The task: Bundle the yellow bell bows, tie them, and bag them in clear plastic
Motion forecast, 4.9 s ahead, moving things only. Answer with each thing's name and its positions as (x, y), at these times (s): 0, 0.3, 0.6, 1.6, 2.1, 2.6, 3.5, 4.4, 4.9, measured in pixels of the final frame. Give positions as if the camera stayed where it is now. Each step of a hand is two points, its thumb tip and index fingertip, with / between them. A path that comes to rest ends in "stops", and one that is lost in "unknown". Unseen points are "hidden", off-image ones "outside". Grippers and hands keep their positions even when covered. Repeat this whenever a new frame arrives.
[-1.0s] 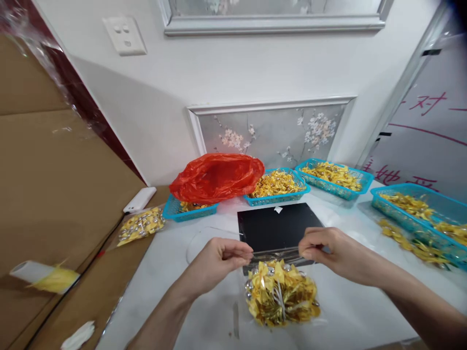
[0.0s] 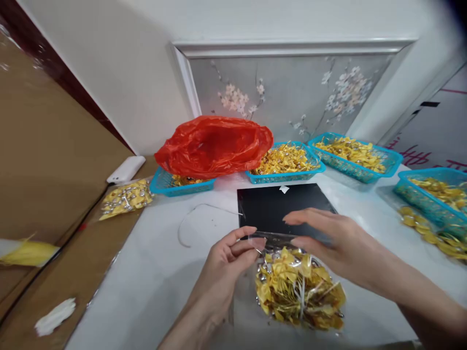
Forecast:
clear plastic bag of yellow bell bows: (298, 285) (296, 288) (291, 293) (291, 303) (294, 289) (288, 293) (277, 287) (273, 280) (283, 287)
left hand: (260, 249)/(256, 231) (259, 252)/(256, 237) (261, 252)/(261, 256) (259, 258)/(263, 264) (254, 254)/(257, 260) (246, 243)/(249, 247) (245, 239)/(246, 247) (237, 234)/(239, 239) (243, 238)/(246, 242)
right hand: (299, 235)/(286, 222) (279, 234)/(273, 236) (281, 237)/(267, 241) (271, 241)/(266, 253) (278, 223)/(269, 222) (285, 243)/(283, 246) (300, 244)/(312, 260) (293, 241)/(302, 251) (282, 246)/(271, 224)

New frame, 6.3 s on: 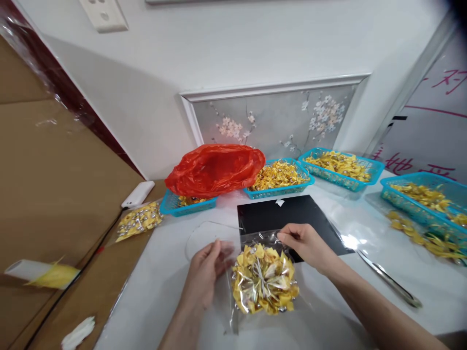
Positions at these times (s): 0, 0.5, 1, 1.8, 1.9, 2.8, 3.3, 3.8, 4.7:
clear plastic bag of yellow bell bows: (263, 277) (258, 281) (265, 279) (283, 261) (284, 262) (294, 274) (277, 276) (280, 262) (279, 261)
left hand: (224, 238)/(226, 241) (251, 247)/(258, 237) (242, 254)/(247, 243) (245, 228)/(248, 234) (249, 226)/(251, 233) (230, 236)/(226, 252) (247, 233)/(245, 243) (251, 225)/(251, 235) (251, 228)/(251, 237)
right hand: (277, 234)/(282, 246) (272, 237)/(273, 247) (275, 235)/(277, 247) (297, 221)/(301, 233) (299, 222)/(301, 230) (342, 227)/(356, 213) (300, 235)/(301, 233) (277, 233)/(263, 219) (279, 232)/(261, 222)

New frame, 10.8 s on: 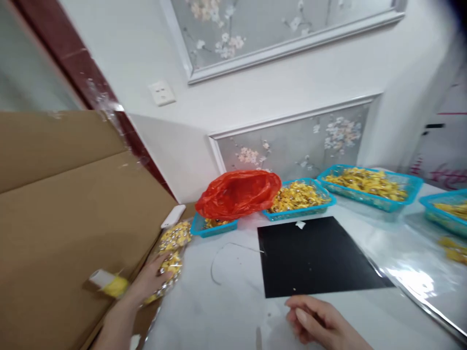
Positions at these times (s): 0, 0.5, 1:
clear plastic bag of yellow bell bows: (165, 273) (169, 271) (175, 268)
right hand: (297, 308)/(285, 310) (305, 295)/(291, 299) outside

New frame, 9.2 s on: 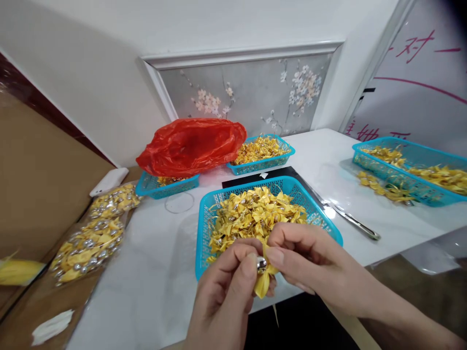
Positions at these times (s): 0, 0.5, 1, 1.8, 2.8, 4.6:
single yellow bow with silver bell: (263, 269) (272, 274) (262, 276) (271, 271) hidden hidden
left hand: (254, 252)/(267, 260) (276, 284)/(264, 259) unknown
right hand: (265, 257)/(282, 278) (255, 251)/(271, 259) (254, 241)/(257, 249) (247, 223)/(253, 238) (253, 222)/(251, 222) unknown

